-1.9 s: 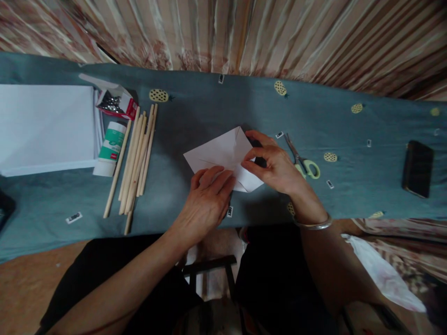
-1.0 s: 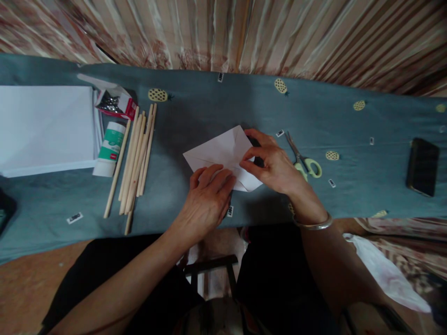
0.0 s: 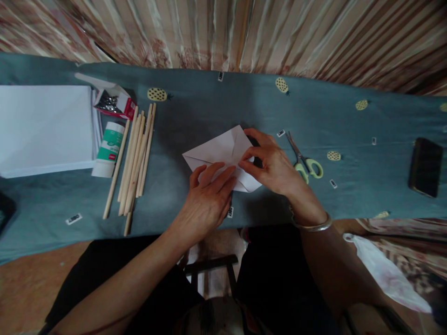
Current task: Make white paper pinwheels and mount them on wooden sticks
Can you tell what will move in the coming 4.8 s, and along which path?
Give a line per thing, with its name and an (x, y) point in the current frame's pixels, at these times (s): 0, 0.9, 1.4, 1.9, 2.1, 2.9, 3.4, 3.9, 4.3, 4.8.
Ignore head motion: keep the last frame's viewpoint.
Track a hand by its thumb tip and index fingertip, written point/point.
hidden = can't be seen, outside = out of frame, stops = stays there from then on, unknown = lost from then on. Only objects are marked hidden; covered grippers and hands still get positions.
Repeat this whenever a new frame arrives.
white folded paper pinwheel: (227, 165) (226, 163) (225, 163) (225, 163) (225, 163) (226, 163) (225, 164) (226, 167) (225, 170) (215, 193)
left hand: (230, 196)/(236, 181) (230, 196)/(237, 181) (231, 194)/(240, 175) (232, 195)/(240, 173) (234, 195)/(237, 176) (237, 195)/(239, 177) (238, 199)/(237, 170) (231, 194)/(240, 183) (220, 191)/(230, 188) (173, 186)/(185, 167)
right hand: (242, 164)/(240, 167) (238, 164)/(238, 164) (234, 164)/(243, 132) (236, 163)/(242, 133) (240, 150)/(243, 132) (245, 133)/(240, 131) (249, 136)/(243, 132) (243, 147)/(245, 126) (249, 161)/(247, 145) (260, 189)/(255, 181)

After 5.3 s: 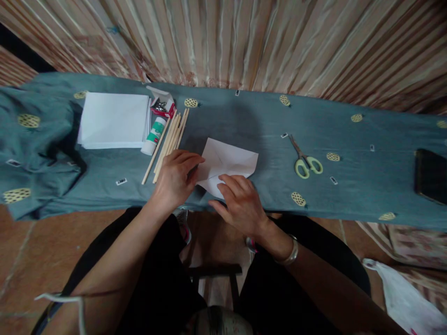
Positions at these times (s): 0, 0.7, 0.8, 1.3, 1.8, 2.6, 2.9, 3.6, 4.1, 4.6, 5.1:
left hand: (198, 168)/(206, 162) (222, 184)/(225, 176) (222, 183)/(225, 176) (225, 185)/(229, 179) (226, 187)/(231, 183) (226, 189)/(236, 184) (224, 190)/(235, 185) (228, 189)/(235, 187) (226, 189)/(235, 188) (219, 187)/(227, 179) (209, 184)/(213, 175)
right hand: (210, 202)/(212, 191) (237, 195)/(235, 190) (236, 195)/(234, 190) (236, 195)/(232, 194) (236, 196)/(232, 192) (237, 195)/(232, 194) (237, 195)/(232, 196) (242, 181)/(234, 174) (237, 181)/(229, 178) (234, 183)/(219, 179) (239, 181)/(227, 179)

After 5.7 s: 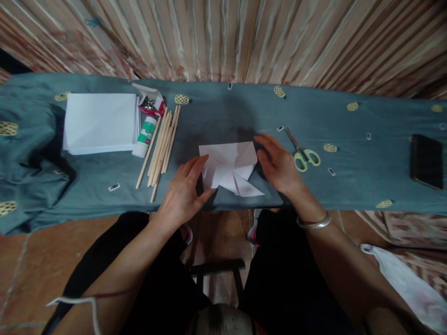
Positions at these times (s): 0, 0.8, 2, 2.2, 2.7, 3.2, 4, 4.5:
white folded paper pinwheel: (228, 168) (218, 158) (229, 167) (231, 169) (232, 171) (230, 168) stops
left hand: (212, 189)/(210, 157) (191, 152)/(195, 126) (196, 146)/(203, 124) (216, 161)/(217, 143) (232, 190)/(235, 187) (229, 189)/(234, 188) (231, 192)/(235, 193) (231, 193)/(235, 192)
right hand: (259, 152)/(250, 139) (264, 154)/(256, 149) (255, 179)/(246, 172) (254, 191)/(242, 180) (251, 192)/(243, 190) (245, 180)/(241, 179) (241, 178)/(240, 174) (239, 182)/(240, 187)

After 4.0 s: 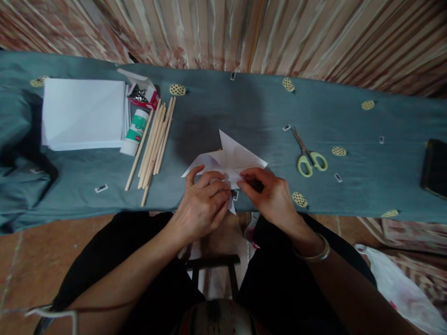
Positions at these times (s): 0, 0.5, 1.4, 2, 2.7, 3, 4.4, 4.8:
left hand: (229, 198)/(233, 199) (229, 199)/(234, 198) (231, 206)/(242, 203) (233, 208)/(243, 207) (229, 199)/(236, 190) (223, 192)/(230, 185) (230, 191)/(239, 182) (231, 190)/(236, 185)
right hand: (240, 182)/(239, 178) (238, 187)/(239, 192) (239, 187)/(240, 194) (241, 191)/(239, 196) (240, 182)/(239, 187) (238, 178)/(238, 183) (239, 176)/(236, 180) (242, 178)/(226, 174)

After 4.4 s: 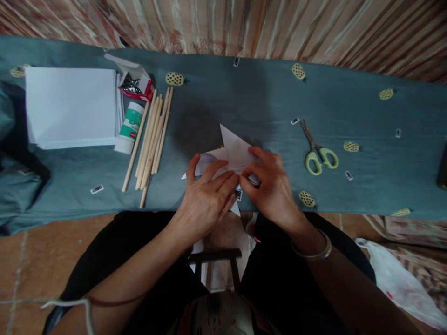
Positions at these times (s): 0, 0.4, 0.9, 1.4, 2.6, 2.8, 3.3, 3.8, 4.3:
right hand: (243, 175)/(240, 179) (246, 177)/(229, 173) (243, 175)/(228, 173) (257, 169)/(241, 157) (263, 153)/(259, 149) (256, 160)/(259, 155) (263, 154)/(263, 154) (261, 153)/(257, 142) (261, 160)/(254, 149)

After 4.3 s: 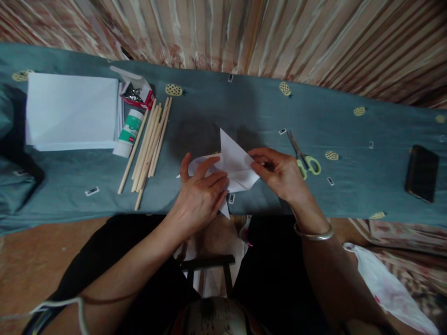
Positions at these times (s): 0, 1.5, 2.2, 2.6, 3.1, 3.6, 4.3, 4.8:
white folded paper pinwheel: (226, 171) (221, 189) (216, 190) (213, 190) stops
left hand: (226, 190)/(230, 186) (227, 222)/(235, 213) (208, 207)/(213, 198) (201, 199)/(207, 193) (196, 195)/(203, 184) (198, 193)/(205, 187) (212, 202)/(214, 193) (213, 200)/(215, 194)
right hand: (252, 166)/(246, 156) (252, 203)/(243, 203) (234, 194)/(227, 194) (228, 189)/(224, 191) (225, 188)/(220, 189) (222, 187)/(218, 187) stops

